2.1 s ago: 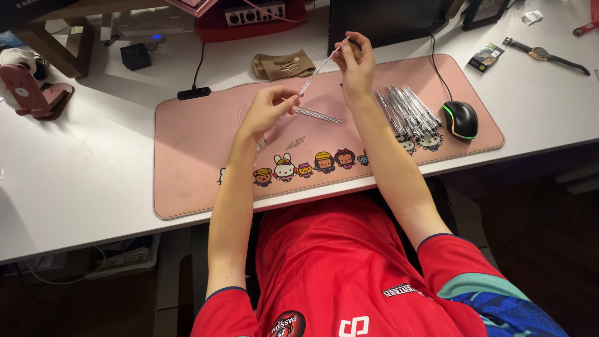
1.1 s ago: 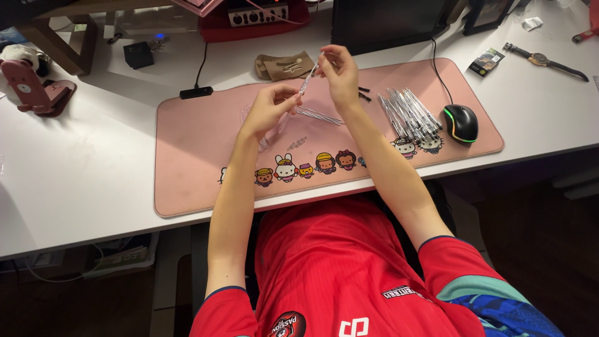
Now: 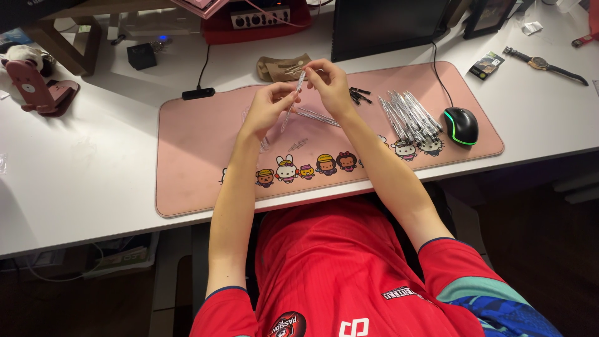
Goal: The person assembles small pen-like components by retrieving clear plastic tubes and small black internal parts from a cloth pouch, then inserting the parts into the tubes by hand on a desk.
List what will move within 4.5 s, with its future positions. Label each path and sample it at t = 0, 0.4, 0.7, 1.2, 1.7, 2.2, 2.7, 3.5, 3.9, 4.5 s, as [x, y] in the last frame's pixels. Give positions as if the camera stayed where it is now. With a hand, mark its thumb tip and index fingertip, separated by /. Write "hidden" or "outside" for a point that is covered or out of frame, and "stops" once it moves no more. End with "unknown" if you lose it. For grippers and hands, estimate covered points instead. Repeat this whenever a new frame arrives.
clear plastic pen barrel: [293, 99] [292, 99] [291, 99] [290, 99] [289, 98] [288, 97] [282, 94] [282, 114] stops
left hand: [297, 94]/[300, 89] [295, 93]/[299, 87] [295, 92]/[298, 87] [293, 91]/[297, 87] [292, 89]/[295, 87] [291, 88]/[296, 85] [284, 85]/[285, 82] [282, 105]/[281, 94] stops
right hand: [306, 69]/[304, 70] [303, 71]/[300, 69] [302, 72]/[299, 69] [300, 74]/[297, 69] [299, 76]/[295, 67] [300, 76]/[296, 60] [300, 77]/[299, 69] [347, 84]/[346, 82] [350, 83]/[349, 85] [353, 85]/[353, 84]

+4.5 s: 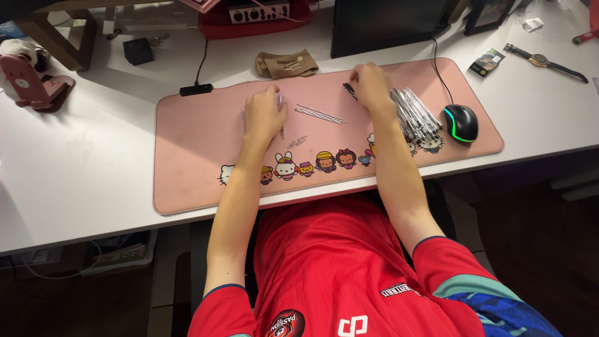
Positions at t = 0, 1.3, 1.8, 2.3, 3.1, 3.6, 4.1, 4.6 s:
tan cloth pouch: [286, 65] [286, 65] [276, 66] [278, 61] [284, 62] [272, 62] stops
left hand: [283, 106]/[278, 94] [281, 80]/[285, 81] [252, 73]/[254, 75] [256, 74]/[258, 74] [296, 69]/[291, 66] [293, 76]/[292, 72] [290, 76]/[292, 71] [280, 69]/[280, 63]
right hand: [354, 83]/[354, 82] [283, 68]/[285, 65] [277, 76]/[278, 71] [272, 61]/[273, 59] [300, 61]/[300, 57] [292, 66]/[290, 63] [298, 60]/[297, 64] [288, 69]/[288, 66]

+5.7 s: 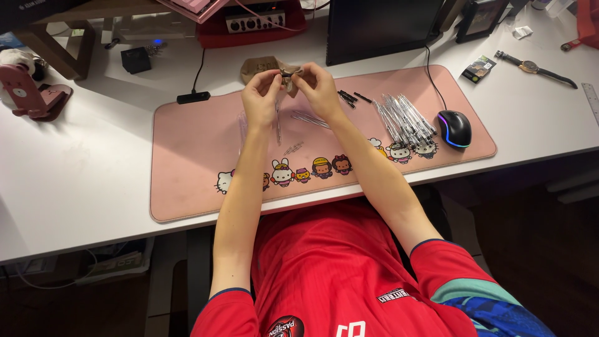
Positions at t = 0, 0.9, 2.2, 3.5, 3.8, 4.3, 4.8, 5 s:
left hand: [282, 73]/[278, 68] [283, 76]/[286, 77] [293, 84]/[293, 88] [288, 80]/[293, 86] [289, 80]/[294, 91] [293, 87]/[290, 93] [290, 84]/[291, 91] [289, 83]/[292, 90]
right hand: [289, 75]/[291, 74] [293, 73]/[293, 74] [295, 70]/[295, 80] stops

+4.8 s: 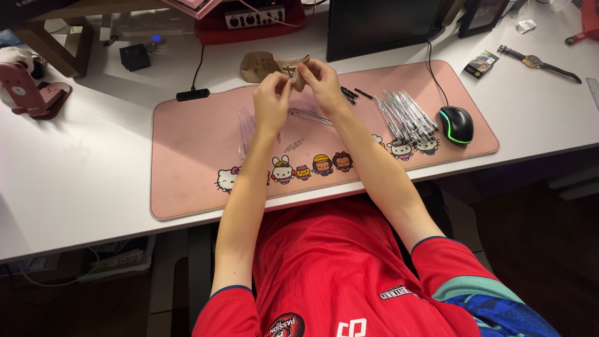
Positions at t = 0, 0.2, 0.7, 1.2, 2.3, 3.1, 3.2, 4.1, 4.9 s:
left hand: [291, 80]/[291, 88] [290, 79]/[293, 87] [291, 79]/[293, 85] [281, 70]/[287, 85] [259, 68]/[265, 65] [287, 73]/[285, 77] [289, 78]/[289, 79] [286, 75]/[285, 76] [284, 70]/[283, 72]
right hand: [298, 65]/[297, 72] [298, 64]/[297, 72] [298, 64]/[297, 73] [292, 70]/[291, 74] [288, 78]/[289, 72] [298, 64]/[296, 74] [295, 67]/[293, 77] stops

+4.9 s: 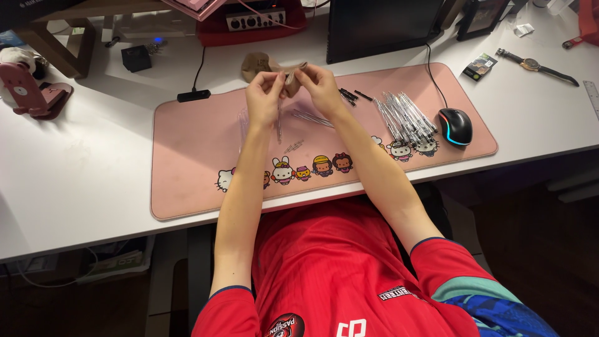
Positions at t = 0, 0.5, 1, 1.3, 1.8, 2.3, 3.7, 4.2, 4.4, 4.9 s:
clear plastic pen barrel: [279, 122] [279, 122] hidden hidden hidden [278, 123] [299, 115] [301, 111] [300, 110] [296, 106]
tan cloth pouch: [274, 69] [274, 69] [286, 61] [282, 65] stops
left hand: [285, 72]/[283, 74] [285, 72]/[283, 79] [267, 66]/[268, 75] [272, 69]/[272, 78] [286, 73]/[290, 83] [281, 103]/[271, 95] [307, 101]/[306, 96] [307, 100]/[307, 96] [306, 99]/[306, 95] [300, 90]/[303, 87]
right hand: [293, 71]/[289, 73] [295, 71]/[301, 77] [315, 36]/[317, 42] [294, 50]/[288, 55] [294, 79]/[288, 69] [310, 74]/[296, 62] [319, 56]/[321, 57] [318, 58]/[317, 58] [315, 59]/[315, 59] [303, 69]/[303, 69]

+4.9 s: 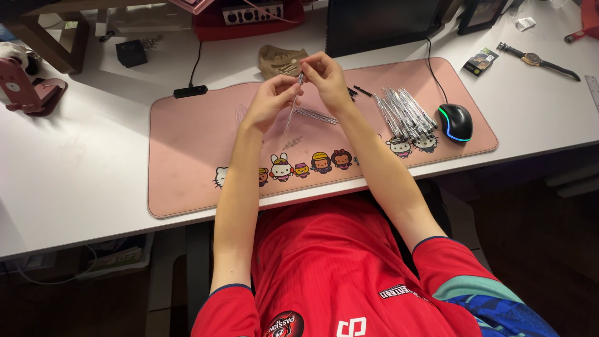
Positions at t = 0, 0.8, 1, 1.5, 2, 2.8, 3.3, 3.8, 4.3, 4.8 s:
clear plastic pen barrel: [294, 103] [291, 101] [291, 98] [295, 84] [294, 83] [295, 85] [295, 82] [284, 71] [274, 69] [279, 72]
left hand: [299, 86]/[301, 83] [296, 82]/[298, 78] [295, 80]/[300, 79] [295, 84]/[297, 80] [295, 83]/[298, 80] [297, 84]/[299, 79] [300, 83]/[299, 76] [284, 75]/[284, 68] [266, 66]/[271, 64] [276, 67]/[280, 65]
right hand: [302, 65]/[301, 65] [299, 68]/[294, 66] [299, 68]/[297, 63] [298, 68]/[300, 49] [292, 74]/[300, 50] [296, 71]/[296, 57] [293, 71]/[292, 72] [307, 60]/[307, 61] [297, 80]/[284, 69] [292, 92]/[283, 74]

